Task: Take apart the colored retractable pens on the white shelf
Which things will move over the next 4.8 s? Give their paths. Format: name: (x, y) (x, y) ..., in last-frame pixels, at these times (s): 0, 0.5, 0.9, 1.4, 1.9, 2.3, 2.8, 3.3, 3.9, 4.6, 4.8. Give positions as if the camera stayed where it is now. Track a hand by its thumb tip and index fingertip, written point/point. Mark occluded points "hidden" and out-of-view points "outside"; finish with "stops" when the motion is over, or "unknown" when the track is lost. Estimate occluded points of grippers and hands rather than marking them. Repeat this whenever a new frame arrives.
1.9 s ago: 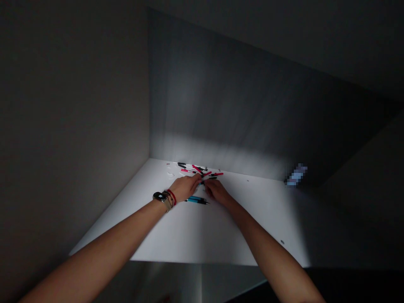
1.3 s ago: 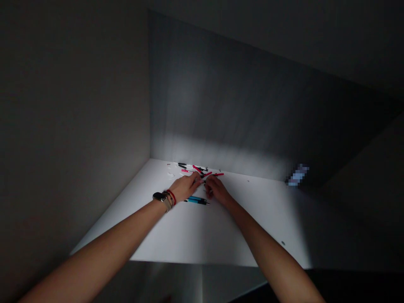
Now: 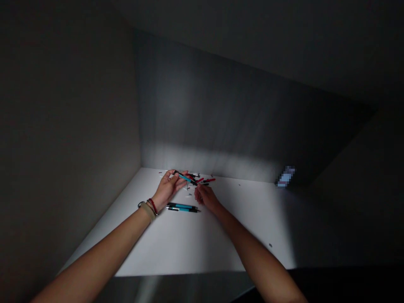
blue retractable pen barrel: (185, 178) (187, 178) (186, 180) (185, 180) (185, 179) (184, 179) (182, 179) (184, 179) (191, 183) (188, 185) (187, 186)
left hand: (180, 172)/(176, 173) (183, 177)/(180, 177) (181, 178)/(178, 190) (180, 176)/(177, 189) (178, 176)/(176, 188) (179, 176)/(177, 189) (177, 174)/(175, 188) (179, 176)/(179, 188) (186, 182)/(186, 186) (185, 181)/(183, 191) (189, 188)/(188, 183)
right hand: (198, 183)/(195, 194) (204, 180)/(202, 192) (204, 179)/(204, 190) (202, 180)/(203, 193) (202, 179)/(202, 191) (203, 179)/(205, 191) (200, 186)/(204, 193) (199, 187)/(199, 188) (203, 181)/(204, 193) (199, 186)/(200, 187) (198, 188)/(200, 187)

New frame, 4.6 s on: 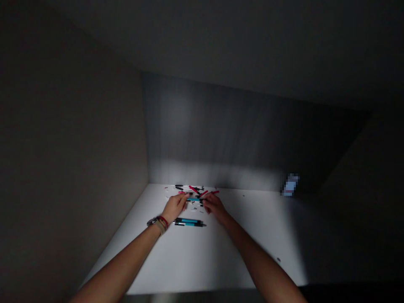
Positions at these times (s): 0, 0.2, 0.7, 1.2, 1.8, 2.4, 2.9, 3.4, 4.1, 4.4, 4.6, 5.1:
blue retractable pen barrel: (193, 199) (191, 201) (194, 201) (193, 200) (190, 202) (191, 198) (187, 194) (185, 195) (189, 202) (190, 204) (189, 203) (183, 200)
black pen grip section: (201, 200) (201, 201) (202, 201) (201, 200) (200, 202) (206, 197) (209, 199) (208, 203) (206, 222) stops
thin white ink refill: hidden hidden hidden hidden hidden (198, 197) (194, 189) (191, 186) (200, 197) (200, 203) (200, 199) (192, 193)
left hand: (189, 196)/(188, 206) (194, 202)/(193, 197) (192, 201)/(193, 204) (191, 199)/(191, 205) (194, 203)/(192, 205) (190, 198)/(189, 201) (186, 197)/(189, 188) (187, 196)/(190, 189) (190, 204)/(197, 200) (195, 204)/(197, 204) (194, 202)/(195, 204) (189, 195)/(189, 196)
right hand: (203, 201)/(204, 201) (202, 202)/(204, 200) (200, 202)/(203, 201) (201, 201)/(201, 202) (201, 201)/(201, 202) (205, 199)/(205, 198) (205, 200)/(205, 201) (203, 205)/(204, 204) (203, 201)/(208, 209) (201, 203)/(203, 208) (202, 202)/(204, 204) (201, 210)/(202, 210)

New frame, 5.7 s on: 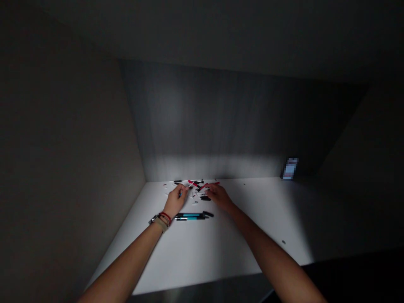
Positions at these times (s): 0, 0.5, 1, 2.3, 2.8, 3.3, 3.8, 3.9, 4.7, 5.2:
blue retractable pen barrel: (181, 194) (189, 200) (181, 196) (197, 192) (198, 196) (202, 191) (199, 197) (199, 195) (199, 204) (199, 204)
thin white ink refill: (191, 186) (199, 194) (187, 191) hidden hidden (193, 198) (190, 192) (189, 192) (197, 196) (192, 194)
left hand: (188, 189)/(187, 193) (198, 197)/(198, 202) (181, 183)/(184, 186) (194, 193)/(194, 192) (199, 201)/(199, 198) (198, 199)/(198, 200) (191, 190)/(192, 193) (190, 190)/(191, 192) (199, 201)/(203, 198) (193, 195)/(196, 194)
right hand: (205, 193)/(203, 190) (200, 194)/(201, 201) (204, 190)/(204, 192) (203, 192)/(202, 191) (205, 191)/(203, 189) (209, 187)/(208, 186) (205, 195)/(205, 192) (204, 197)/(203, 193) (197, 200)/(199, 199) (201, 199)/(203, 200)

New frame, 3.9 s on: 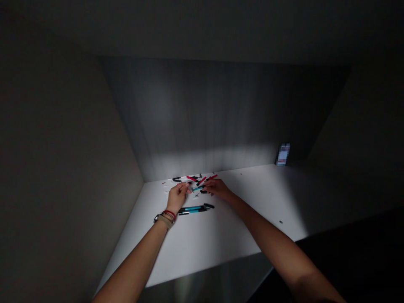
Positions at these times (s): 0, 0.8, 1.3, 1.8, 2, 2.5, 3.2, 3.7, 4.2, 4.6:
blue retractable pen with black grip: (193, 207) (193, 207) (193, 207) (193, 207) (193, 207) (193, 207) (193, 207) (198, 207) (196, 197) (196, 195)
thin white ink refill: (189, 187) (197, 190) (192, 188) (189, 187) (189, 188) (179, 185) hidden hidden hidden hidden
left hand: (189, 184)/(191, 186) (199, 194)/(203, 191) (193, 189)/(196, 188) (192, 190)/(195, 188) (193, 190)/(196, 188) (179, 183)/(177, 186) (201, 207)/(200, 201) (201, 212)/(197, 208) (200, 202)/(194, 199) (200, 197)/(196, 196)
right hand: (204, 189)/(203, 186) (197, 193)/(199, 192) (201, 192)/(203, 192) (202, 189)/(202, 186) (204, 186)/(203, 186) (202, 190)/(203, 192) (204, 189)/(205, 193) (206, 187)/(206, 191) (205, 183)/(208, 192) (199, 190)/(205, 198)

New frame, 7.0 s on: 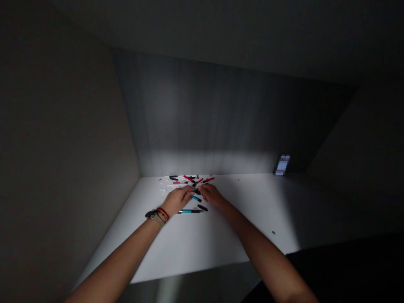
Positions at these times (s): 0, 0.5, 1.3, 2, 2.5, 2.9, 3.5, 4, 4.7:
left hand: (193, 193)/(194, 195) (191, 191)/(194, 187) (192, 189)/(189, 186) (185, 184)/(184, 191) (186, 184)/(186, 191) (193, 195)/(193, 188) (195, 194)/(194, 196) stops
right hand: (199, 186)/(202, 195) (200, 188)/(200, 192) (203, 180)/(206, 191) (201, 182)/(203, 189) (203, 183)/(203, 185) (196, 190)/(198, 189) (199, 185)/(204, 198) (199, 185)/(203, 195) (200, 185)/(205, 199)

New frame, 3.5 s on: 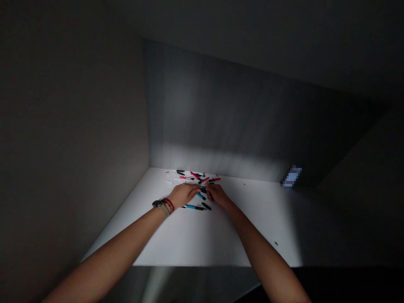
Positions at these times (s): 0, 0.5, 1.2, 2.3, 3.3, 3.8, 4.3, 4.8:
thin white ink refill: hidden hidden hidden (205, 188) (226, 177) (220, 175) (215, 186) (219, 183)
right hand: (205, 183)/(208, 196) (206, 183)/(208, 194) (206, 183)/(209, 197) (208, 184)/(211, 193) (236, 176)/(234, 177) (229, 173)/(226, 176) (216, 186)/(222, 196) (223, 183)/(223, 188)

